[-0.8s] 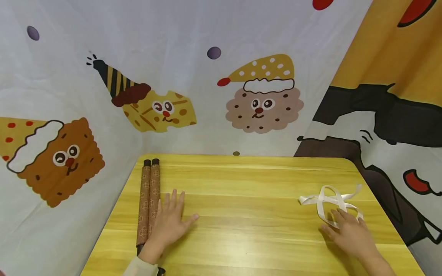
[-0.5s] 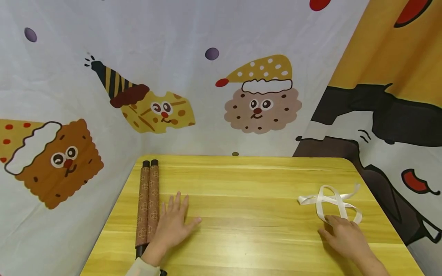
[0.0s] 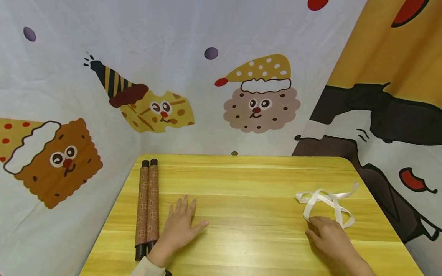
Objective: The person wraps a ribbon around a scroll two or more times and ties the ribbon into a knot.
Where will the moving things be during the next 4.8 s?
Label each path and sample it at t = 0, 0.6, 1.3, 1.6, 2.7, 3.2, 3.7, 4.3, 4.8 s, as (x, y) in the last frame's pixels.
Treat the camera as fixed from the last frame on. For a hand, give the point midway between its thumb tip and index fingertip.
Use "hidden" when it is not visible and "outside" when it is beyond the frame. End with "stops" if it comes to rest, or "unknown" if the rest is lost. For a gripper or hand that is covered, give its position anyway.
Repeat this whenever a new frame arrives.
white satin ribbon: (330, 200) (321, 202) (318, 210) (314, 224) (303, 235) (287, 243) (296, 240) (291, 235) (284, 226)
left hand: (202, 211) (225, 218) (254, 235) (259, 234) (251, 247) unknown
right hand: (309, 227) (289, 234) (273, 240) (268, 246) (273, 250) (288, 246) unknown

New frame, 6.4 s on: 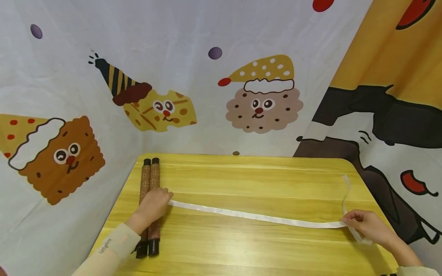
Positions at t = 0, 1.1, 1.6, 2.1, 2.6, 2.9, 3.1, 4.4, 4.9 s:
white satin ribbon: (294, 222) (290, 221) (290, 217) (289, 215) (286, 215) (282, 214) (280, 215) (261, 214) (261, 214)
brown rolled scroll with black ends: (150, 205) (151, 205) (150, 205) (150, 201) (160, 195) (172, 195) (180, 196) (222, 213) (233, 219)
left hand: (168, 201) (156, 207) (156, 209) (153, 204) (163, 196) (175, 195) (183, 196) (225, 215) (238, 220)
right hand: (344, 221) (310, 234) (309, 227) (308, 226) (303, 225) (300, 225) (297, 225) (275, 223) (273, 223)

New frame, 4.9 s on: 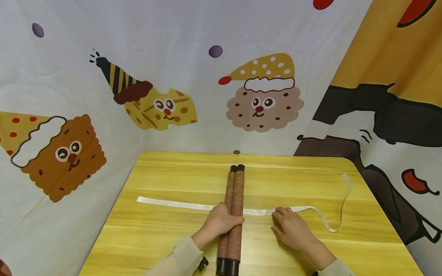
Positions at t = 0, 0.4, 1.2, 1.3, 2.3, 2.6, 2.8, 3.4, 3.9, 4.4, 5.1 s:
brown rolled scroll with black ends: (233, 217) (238, 218) (243, 219) stops
left hand: (238, 218) (243, 218) (246, 215) (245, 213) (226, 211) (222, 211) (221, 209) (206, 207) (199, 203) (190, 200) (188, 199)

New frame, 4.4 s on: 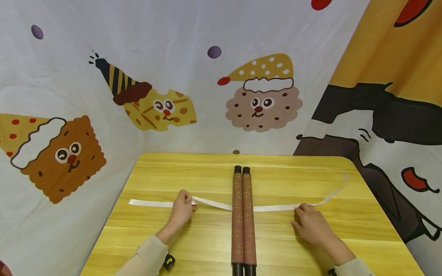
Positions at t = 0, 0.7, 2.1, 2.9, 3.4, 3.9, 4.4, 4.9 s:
left hand: (190, 200) (188, 200) (202, 201) (206, 210) (207, 204) (210, 198) (219, 192) (221, 190)
right hand: (295, 218) (299, 220) (293, 218) (287, 217) (288, 214) (289, 208) (282, 198) (271, 197)

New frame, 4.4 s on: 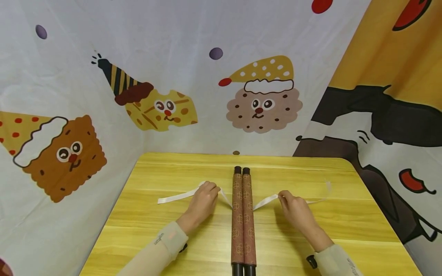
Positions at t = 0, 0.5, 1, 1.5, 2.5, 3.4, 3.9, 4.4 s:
white satin ribbon: (256, 207) (256, 201) (257, 202) (250, 197) (241, 195) (240, 195) (240, 191) (241, 190)
left hand: (219, 192) (221, 190) (225, 189) (236, 188) (243, 192) (238, 193) (240, 192) (241, 190)
right hand: (281, 199) (271, 197) (263, 192) (251, 190) (241, 193) stops

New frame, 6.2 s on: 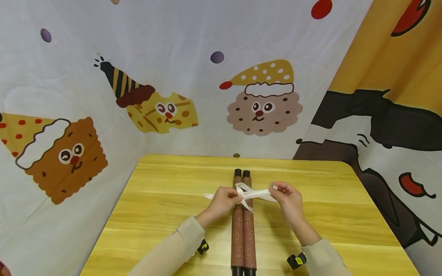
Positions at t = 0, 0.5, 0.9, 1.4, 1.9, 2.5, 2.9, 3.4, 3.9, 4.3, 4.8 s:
left hand: (243, 200) (244, 200) (244, 199) (245, 200) (245, 201) (244, 200) (245, 201) (244, 204) (243, 204) (243, 210) (243, 201)
right hand: (274, 187) (299, 190) (300, 190) (261, 195) (244, 198) stops

